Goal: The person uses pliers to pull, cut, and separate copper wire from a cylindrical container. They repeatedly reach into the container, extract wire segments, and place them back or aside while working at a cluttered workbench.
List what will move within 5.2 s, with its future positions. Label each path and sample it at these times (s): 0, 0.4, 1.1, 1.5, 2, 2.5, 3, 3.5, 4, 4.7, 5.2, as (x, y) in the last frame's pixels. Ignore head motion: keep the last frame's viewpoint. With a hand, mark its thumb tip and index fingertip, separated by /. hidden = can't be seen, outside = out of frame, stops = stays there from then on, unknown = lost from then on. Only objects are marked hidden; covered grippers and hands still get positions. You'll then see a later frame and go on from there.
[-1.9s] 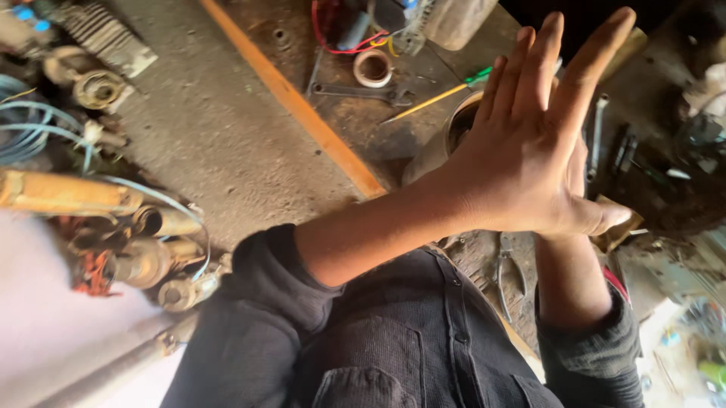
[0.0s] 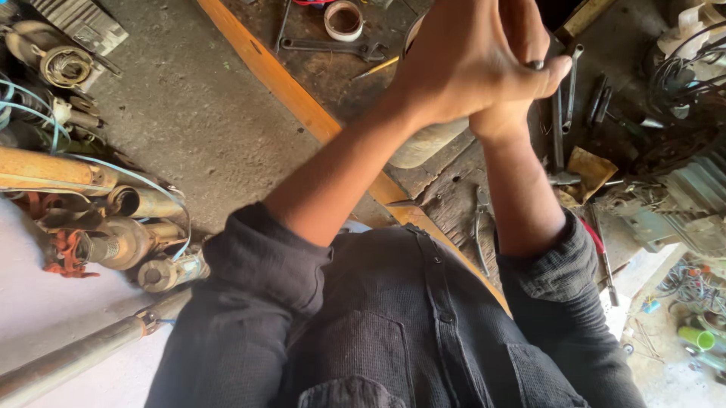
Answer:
metal cylindrical motor casing: (431, 130) (431, 130) (431, 130) (431, 130) (448, 167) (409, 160) (420, 132) (441, 72) (392, 61) (436, 258) (444, 222)
red-handled end-cutting pincers: (535, 65) (538, 54) (496, 54) (487, 47) (518, 148) (539, 216) stops
left hand: (577, 60)/(529, 7) (575, 61)/(524, 49) (451, 61)/(446, 32) (412, 24)/(417, 4) (372, 159)/(397, 129) (371, 165)/(396, 125) (421, 157)/(445, 105) (507, 56)/(472, 41) outside (451, 138)/(418, 160) (463, 176)/(498, 189)
right hand: (483, 6)/outside (476, 12)/(484, 8) outside/(537, 38) (534, 8)/(526, 53) unknown

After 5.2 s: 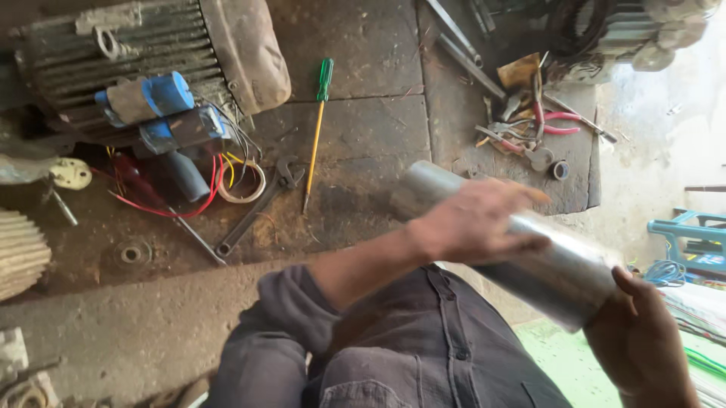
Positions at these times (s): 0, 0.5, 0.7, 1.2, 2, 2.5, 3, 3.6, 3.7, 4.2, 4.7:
metal cylindrical motor casing: (516, 247) (507, 208) (482, 188) (481, 182) (473, 194) (488, 211) (488, 211) (488, 211) (488, 211) (466, 210) (443, 217)
bundle of copper wire: hidden hidden (455, 197) (449, 182) (444, 197) (453, 227) (453, 227) (453, 227) (453, 227) (444, 238) (443, 245)
left hand: (539, 241)/(536, 196) (491, 207)/(490, 155) (450, 193)/(438, 130) (502, 249)/(467, 214) (535, 227)/(493, 218) (419, 276)/(405, 268) (425, 264)/(415, 253) (426, 260)/(414, 248) (429, 252)/(420, 239) (440, 209)/(404, 177) (423, 217)/(376, 237)
right hand: (616, 273)/(576, 258) (685, 300)/(628, 233) (625, 230)/(585, 204) (584, 222)/(574, 200) (538, 211)/(530, 189) (490, 226)/(493, 209) (444, 199)/(445, 183) (445, 195)/(447, 189) (446, 194)/(448, 190) (455, 195)/(466, 202) (455, 190)/(473, 205)

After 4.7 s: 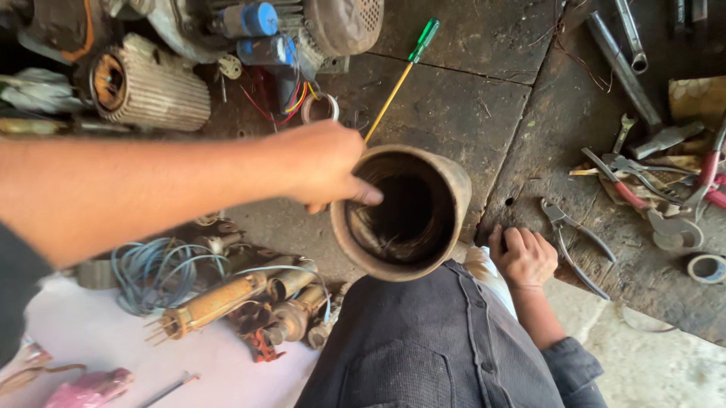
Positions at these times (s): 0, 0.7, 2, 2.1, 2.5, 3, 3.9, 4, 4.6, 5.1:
metal cylindrical motor casing: (399, 212) (402, 202) (395, 216) (395, 216) (395, 216) (395, 216) (395, 216) (397, 215) (414, 204) (412, 204)
black-handled wire cutters: (641, 173) (641, 173) (641, 173) (641, 173) hidden hidden (725, 279) (659, 281) (516, 238) (532, 237)
bundle of copper wire: (380, 236) (381, 234) (357, 235) (357, 235) (357, 235) (357, 235) (357, 235) hidden hidden hidden
left hand: (375, 200)/(324, 194) (395, 188)/(367, 146) (334, 278)/(304, 234) (328, 277)/(301, 243) (340, 276)/(321, 256) (344, 245)/(326, 222) (347, 255)/(340, 233) (369, 275)/(365, 247) (419, 306)/(397, 262) (420, 306)/(406, 261)
right hand: (493, 209)/(505, 235) (485, 211)/(499, 236) (609, 228)/(633, 224) (653, 209)/(689, 192) (623, 179)/(670, 141) (628, 182)/(673, 129) outside/(680, 287) (636, 320)/(627, 301) (549, 294)/(520, 220) (558, 285)/(551, 220)

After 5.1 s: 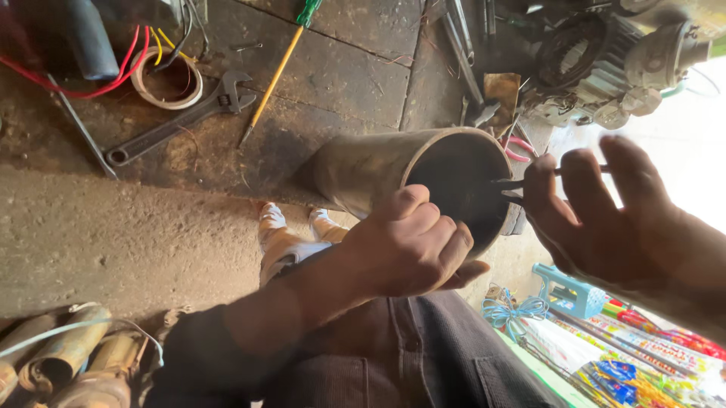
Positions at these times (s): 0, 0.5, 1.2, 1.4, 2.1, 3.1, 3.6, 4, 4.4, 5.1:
metal cylindrical motor casing: (422, 181) (421, 180) (422, 179) (424, 180) (427, 183) (431, 182) (442, 190) (436, 190) (430, 187) (428, 186)
black-handled wire cutters: (516, 189) (512, 191) (518, 193) (529, 192) (515, 192) (523, 199) (466, 252) (476, 253) (477, 258) (486, 261)
left hand: (488, 267)/(447, 235) (485, 268)/(440, 238) (487, 267)/(434, 243) (486, 267)/(434, 242) (485, 268)/(440, 236) (473, 273)/(459, 225) (451, 275)/(432, 225) (447, 273)/(435, 228) (446, 272)/(438, 230) (427, 232)/(434, 235)
right hand: (562, 216)/(558, 173) (571, 195)/(571, 163) (578, 202)/(547, 164) (580, 190)/(543, 149) (582, 179)/(586, 165) (541, 235)/(562, 221) (506, 289)/(511, 271) (504, 283)/(514, 280) (498, 279)/(520, 292) (496, 274)/(505, 253)

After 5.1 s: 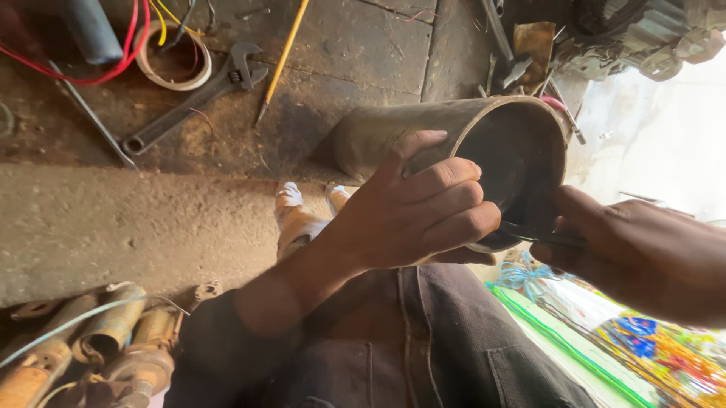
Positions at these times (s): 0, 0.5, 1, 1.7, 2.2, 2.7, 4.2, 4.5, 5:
metal cylindrical motor casing: (471, 159) (471, 161) (470, 161) (477, 165) (509, 160) (485, 147) (479, 142) (485, 146) (494, 152)
black-handled wire cutters: (529, 235) (526, 227) (522, 232) (563, 214) (514, 179) hidden hidden hidden hidden
red-handled combination pliers: (556, 108) (556, 108) (556, 108) (556, 108) (556, 108) (556, 108) (576, 128) (616, 160) (552, 184)
bundle of copper wire: hidden hidden hidden hidden hidden hidden (480, 130) (483, 132) (494, 156)
left hand: (470, 209)/(480, 213) (469, 210)/(476, 215) (473, 217)/(475, 217) (471, 215)/(480, 210) (501, 201)/(501, 141) (480, 170)/(478, 122) (484, 152)/(466, 124) (490, 155)/(468, 129) (490, 183)/(473, 163)
right hand: (540, 248)/(548, 225) (554, 244)/(533, 221) (540, 249)/(551, 242) (546, 227)/(534, 217) (496, 177)/(492, 177) (474, 121)/(499, 84) (590, 128)/(580, 137) (612, 184)/(589, 174) (578, 227)/(572, 217)

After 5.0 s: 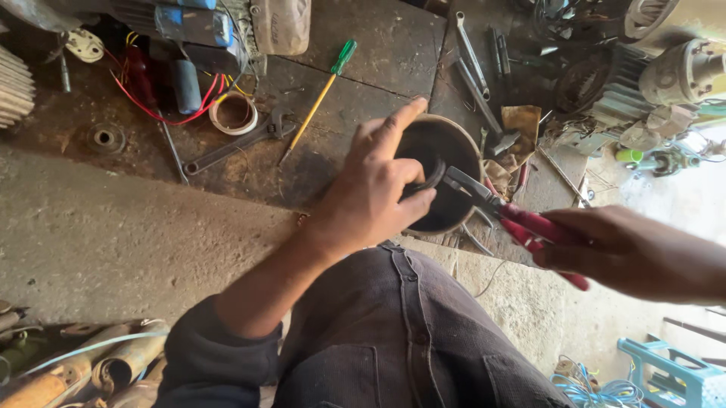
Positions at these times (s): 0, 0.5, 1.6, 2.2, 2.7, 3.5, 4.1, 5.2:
metal cylindrical motor casing: (433, 173) (429, 175) (433, 172) (424, 164) (422, 167) (421, 157) (439, 155) (374, 168)
red-handled combination pliers: (510, 220) (491, 221) (535, 241) hidden hidden (495, 193) (495, 193) hidden
bundle of copper wire: (433, 177) (440, 168) (440, 163) (437, 166) (436, 183) hidden hidden (424, 200)
left hand: (432, 200)/(418, 183) (429, 205)/(407, 193) (417, 184)/(422, 146) (418, 198)/(424, 156) (455, 210)/(434, 196) (423, 213)/(420, 209) (520, 181)/(474, 197) (422, 222)/(420, 212)
right hand: (535, 258)/(536, 255) (509, 267)/(502, 242) (528, 272)/(507, 255) (477, 200)/(484, 172) (458, 139)/(432, 150) (387, 198)/(390, 165) (495, 134)/(479, 174) (402, 154)/(398, 141)

